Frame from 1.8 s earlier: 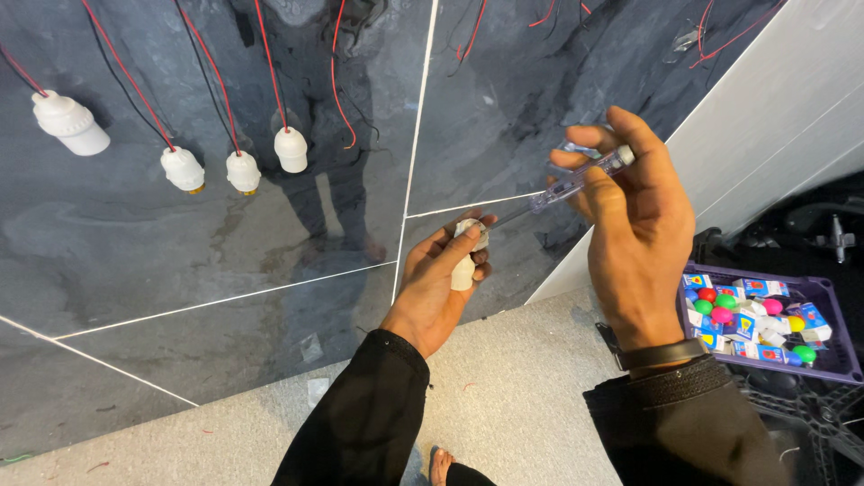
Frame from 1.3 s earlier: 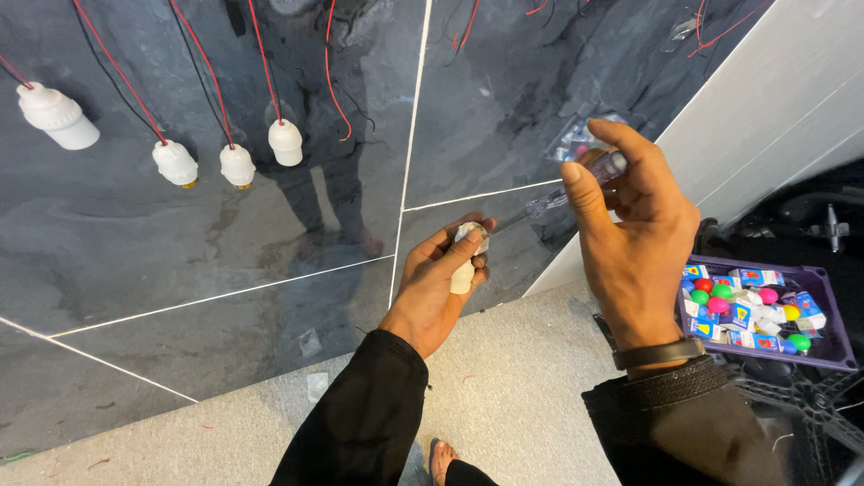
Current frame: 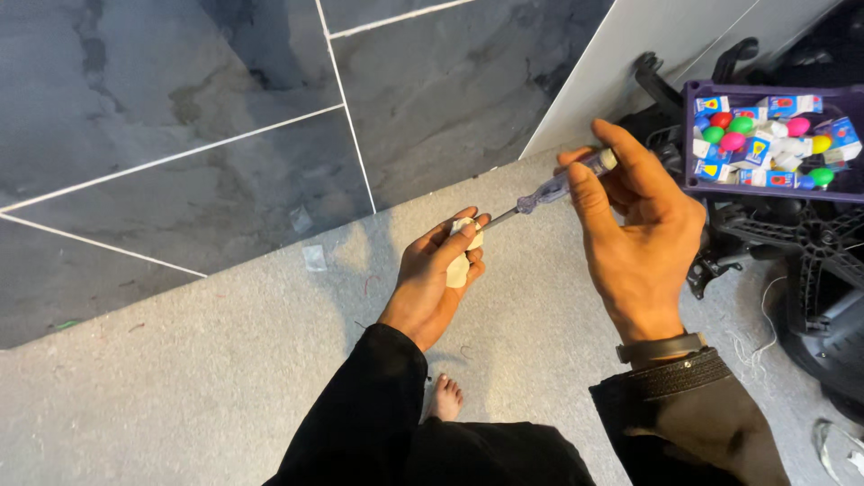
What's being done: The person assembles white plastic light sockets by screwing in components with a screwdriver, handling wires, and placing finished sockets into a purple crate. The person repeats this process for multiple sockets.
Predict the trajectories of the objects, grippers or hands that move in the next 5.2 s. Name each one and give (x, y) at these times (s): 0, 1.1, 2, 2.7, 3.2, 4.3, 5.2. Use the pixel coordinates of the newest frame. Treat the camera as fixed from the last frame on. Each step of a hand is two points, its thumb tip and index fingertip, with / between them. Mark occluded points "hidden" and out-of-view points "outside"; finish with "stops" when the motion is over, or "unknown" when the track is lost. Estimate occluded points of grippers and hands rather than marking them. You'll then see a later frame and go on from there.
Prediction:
clear-handled tester screwdriver: (549, 190) (416, 271) (474, 320) (444, 285) (442, 290) (422, 273) (349, 240)
white socket body with brass terminals: (467, 232) (364, 308) (376, 325) (349, 296) (361, 289) (348, 287) (293, 307)
white plastic socket cap: (456, 271) (359, 346) (379, 348) (358, 312) (369, 304) (357, 312) (314, 353)
left hand: (468, 228)/(477, 214) (358, 307)/(375, 290) (372, 323)/(375, 308) (346, 299)/(343, 289) (358, 291)/(354, 280) (341, 292)/(342, 277) (259, 312)/(297, 294)
right hand: (573, 169)/(595, 122) (434, 255)/(438, 217) (462, 293)/(457, 294) (438, 294)/(439, 290) (438, 298)/(441, 293) (412, 282)/(412, 277) (292, 275)/(277, 260)

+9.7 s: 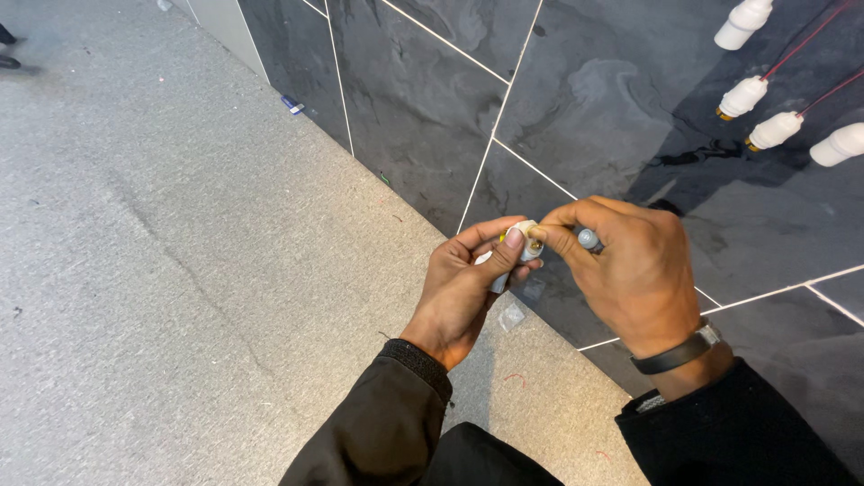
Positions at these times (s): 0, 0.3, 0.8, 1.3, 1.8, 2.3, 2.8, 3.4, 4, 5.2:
clear-handled tester screwdriver: (589, 240) (588, 246) (601, 252) (597, 258) (610, 237) (629, 218) (637, 210) (608, 212) (605, 213) (613, 219)
white socket body with brass terminals: (525, 240) (523, 240) (546, 252) (546, 249) (525, 233) (507, 243) (534, 245) (519, 245) stops
white plastic socket cap: (497, 281) (494, 278) (514, 287) (515, 284) (502, 267) (490, 273) (516, 277) (505, 278) stops
small brass screw: (532, 232) (533, 232) (560, 243) (558, 240) (535, 223) hidden hidden hidden hidden hidden
left hand: (519, 236)/(531, 227) (508, 224)/(530, 237) (541, 240)/(549, 247) (539, 234)/(554, 244) (497, 219)/(533, 213) (501, 232)/(514, 224) (536, 237)/(544, 231) (524, 239)/(530, 230) stops
right hand: (535, 230)/(547, 220) (542, 235)/(542, 223) (570, 249)/(577, 248) (564, 243)/(573, 251) (567, 234)/(571, 229) (630, 197)/(667, 154) (638, 194)/(685, 165) (609, 204)/(638, 133) (593, 197)/(626, 133) (626, 219)/(657, 151)

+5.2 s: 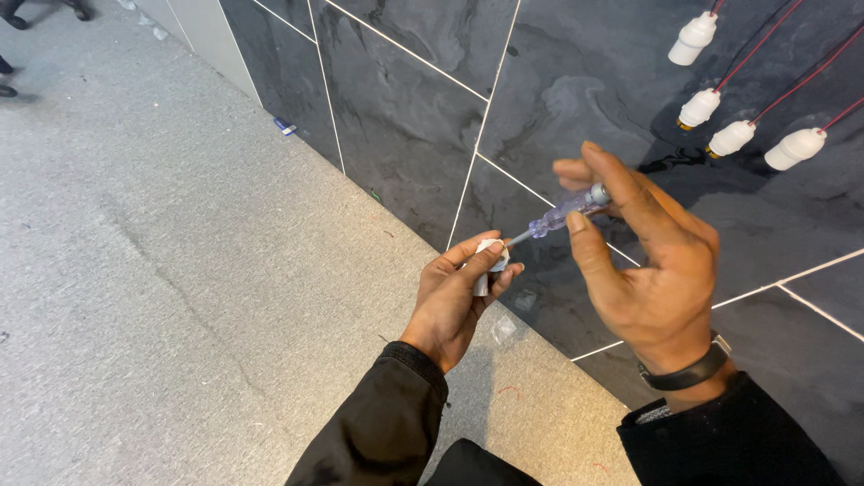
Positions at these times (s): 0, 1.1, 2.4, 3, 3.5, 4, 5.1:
clear-handled tester screwdriver: (559, 217) (582, 221) (584, 218) (619, 219) (630, 212) (613, 270) (662, 262)
white socket body with brass terminals: (494, 254) (512, 255) (514, 253) (530, 256) (534, 255) (565, 205) (579, 224)
white plastic socket cap: (481, 285) (497, 285) (496, 283) (512, 285) (515, 285) (554, 243) (606, 220)
left hand: (497, 246)/(505, 238) (516, 248)/(523, 240) (516, 246)/(524, 237) (533, 249)/(539, 241) (537, 246)/(542, 238) (552, 194)/(565, 178) (560, 210)/(587, 219)
right hand: (571, 217)/(592, 154) (588, 207)/(610, 150) (586, 205)/(614, 137) (627, 203)/(663, 136) (646, 198)/(669, 136) (553, 268)/(568, 244) (593, 249)/(607, 192)

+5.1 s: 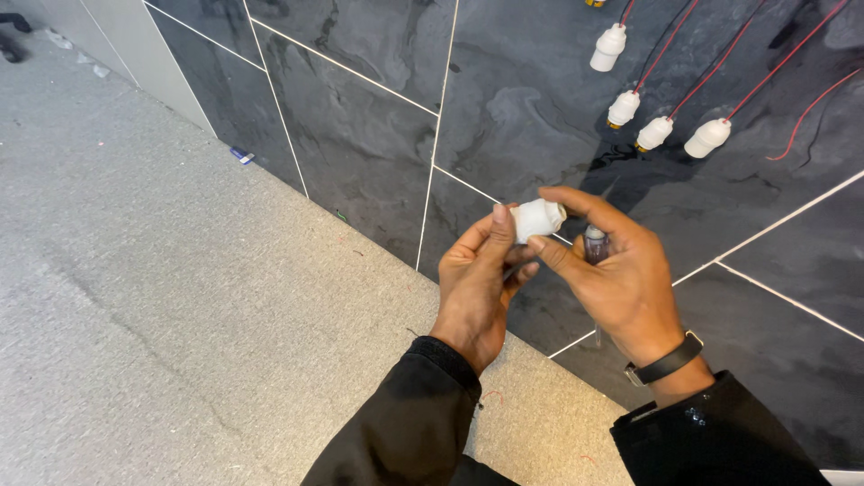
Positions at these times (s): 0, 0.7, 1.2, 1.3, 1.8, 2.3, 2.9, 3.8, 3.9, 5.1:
clear-handled tester screwdriver: (595, 251) (574, 244) (565, 247) (567, 248) (569, 257) (575, 259) (596, 311) outside outside outside
white socket body with brass terminals: (521, 224) (506, 243) (501, 242) (497, 237) (509, 241) (511, 242) (527, 280) (784, 475) outside outside
white plastic socket cap: (543, 217) (523, 241) (518, 240) (516, 234) (530, 240) (532, 241) (533, 257) (748, 458) (769, 474) outside
left hand: (501, 213)/(529, 219) (503, 235)/(514, 227) (496, 232)/(511, 230) (488, 224)/(509, 228) (503, 227)/(522, 238) (501, 221)/(526, 236) (525, 279)/(527, 245) (777, 484)/(723, 433) outside/(743, 449) outside
right hand: (534, 245)/(541, 192) (525, 239)/(545, 251) (513, 238)/(537, 260) (511, 242)/(533, 263) (525, 249)/(547, 263) (519, 251)/(530, 225) (552, 290)/(562, 269) outside/(789, 463) outside/(812, 480) outside

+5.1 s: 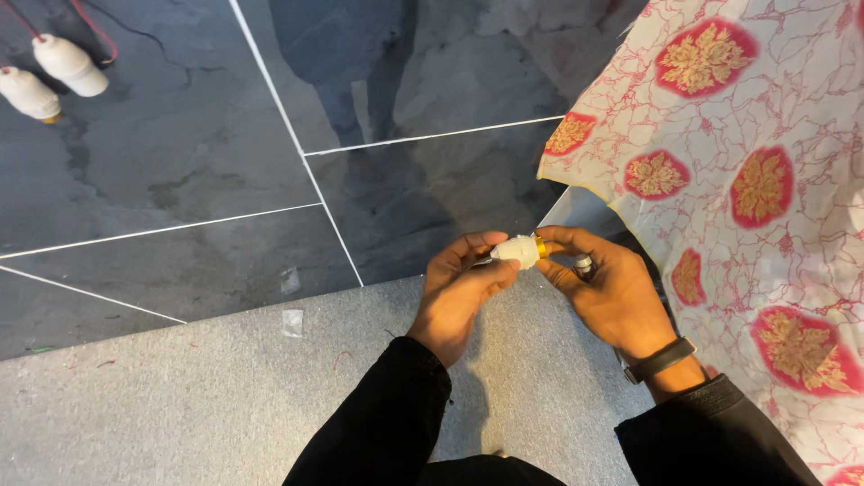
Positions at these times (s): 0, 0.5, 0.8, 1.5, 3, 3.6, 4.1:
clear-handled tester screwdriver: (585, 269) (703, 265) (776, 274) (848, 259) (833, 347) (782, 345) (790, 353)
white socket body with brass terminals: (528, 250) (655, 248) (728, 261) (784, 237) (802, 299) (766, 301) (763, 288)
white plastic socket cap: (506, 252) (655, 246) (738, 261) (796, 226) (814, 286) (769, 288) (777, 275)
left hand: (507, 264)/(506, 240) (646, 260)/(643, 237) (722, 255)/(713, 249) (770, 230)/(766, 232) (777, 295)/(774, 290) (763, 303)/(755, 303) (771, 298)/(763, 298)
right hand: (541, 267)/(539, 237) (663, 256)/(652, 245) (734, 268)/(718, 260) (806, 235)/(785, 233) (806, 304)/(790, 306) (764, 303)/(765, 306) (768, 309)/(764, 310)

